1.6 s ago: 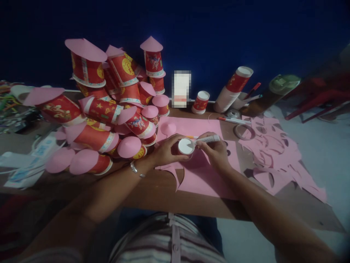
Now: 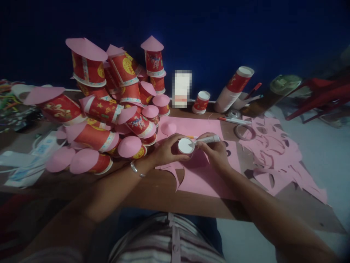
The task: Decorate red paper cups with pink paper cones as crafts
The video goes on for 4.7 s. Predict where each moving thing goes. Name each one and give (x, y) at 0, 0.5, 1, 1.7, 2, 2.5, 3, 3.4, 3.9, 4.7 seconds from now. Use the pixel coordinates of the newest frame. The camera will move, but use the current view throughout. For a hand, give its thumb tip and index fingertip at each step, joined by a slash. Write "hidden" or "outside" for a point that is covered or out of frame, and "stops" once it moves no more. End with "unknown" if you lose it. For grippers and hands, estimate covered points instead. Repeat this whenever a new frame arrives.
white glue tube: (207, 140) (208, 141) (208, 142) (209, 140) (207, 140) (207, 142) (206, 145) (205, 149) (202, 153) (203, 134)
left hand: (189, 158)/(188, 140) (189, 158)/(188, 140) (189, 158)/(188, 139) (189, 155)/(186, 138) (189, 156)/(186, 138) (189, 156)/(186, 138) (188, 152)/(184, 136) (187, 151)/(183, 136) (187, 152)/(183, 136) (184, 151)/(187, 138)
right hand: (196, 141)/(199, 143) (196, 143)/(199, 143) (196, 143)/(199, 142) (199, 141)/(202, 139) (198, 143)/(200, 140) (197, 145)/(199, 142) (195, 148)/(197, 146) (195, 149)/(196, 147) (193, 154)/(195, 150) (202, 136)/(203, 133)

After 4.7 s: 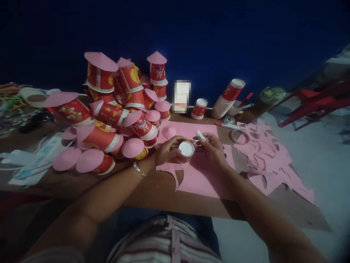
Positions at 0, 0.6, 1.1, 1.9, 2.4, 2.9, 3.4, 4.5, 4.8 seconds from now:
white glue tube: (201, 137) (202, 131) (199, 133) (193, 134) (204, 128) stops
pink paper cone: (169, 131) (169, 131) (169, 131) (169, 131) (169, 131) (169, 131) (169, 131) (180, 134) (183, 135)
left hand: (184, 152)/(187, 140) (180, 142)/(180, 138) (182, 141)/(181, 133) (192, 133)/(188, 134) (177, 137)/(182, 134) (169, 152)/(177, 151) (172, 144)/(180, 140) (182, 126)/(184, 121) (181, 133)/(187, 127)
right hand: (201, 139)/(201, 136) (202, 132)/(200, 131) (201, 136)/(199, 134) (196, 139)/(195, 132) (206, 133)/(205, 128) stops

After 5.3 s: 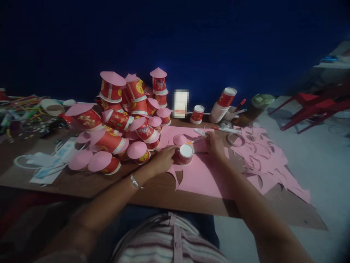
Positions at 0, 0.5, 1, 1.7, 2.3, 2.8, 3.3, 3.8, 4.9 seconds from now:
white glue tube: (201, 132) (210, 131) (227, 130) (211, 135) (210, 136) (210, 137) (209, 136) (199, 138) (206, 131)
left hand: (169, 159)/(181, 150) (170, 166)/(175, 163) (168, 169)/(172, 169) (157, 155)/(161, 154) (155, 159)/(159, 157) (149, 164)/(154, 162) (181, 139)/(182, 136) (190, 134)/(188, 134) (181, 146)/(183, 135)
right hand: (204, 136)/(203, 135) (212, 132)/(211, 135) (231, 134)/(229, 138) (215, 138)/(213, 142) (214, 139)/(213, 144) (214, 139)/(212, 144) (213, 139)/(212, 142) (203, 140)/(201, 139) (200, 140)/(198, 131)

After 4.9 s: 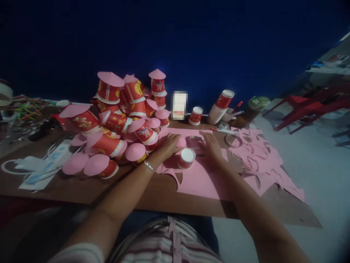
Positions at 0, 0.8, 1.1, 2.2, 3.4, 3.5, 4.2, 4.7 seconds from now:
white glue tube: (205, 132) (197, 133) stops
pink paper cone: (181, 141) (180, 140) (180, 141) (184, 139) (189, 155) stops
left hand: (180, 147)/(181, 136) (180, 146)/(180, 135) (182, 146)/(181, 136) (182, 146)/(183, 134) (186, 151)/(176, 155) stops
right hand: (198, 141)/(197, 132) (192, 143)/(189, 140) (189, 142)/(188, 135) (190, 140)/(187, 140) (199, 156)/(199, 150) (199, 156)/(199, 150) (196, 157)/(196, 150) (196, 157)/(195, 150)

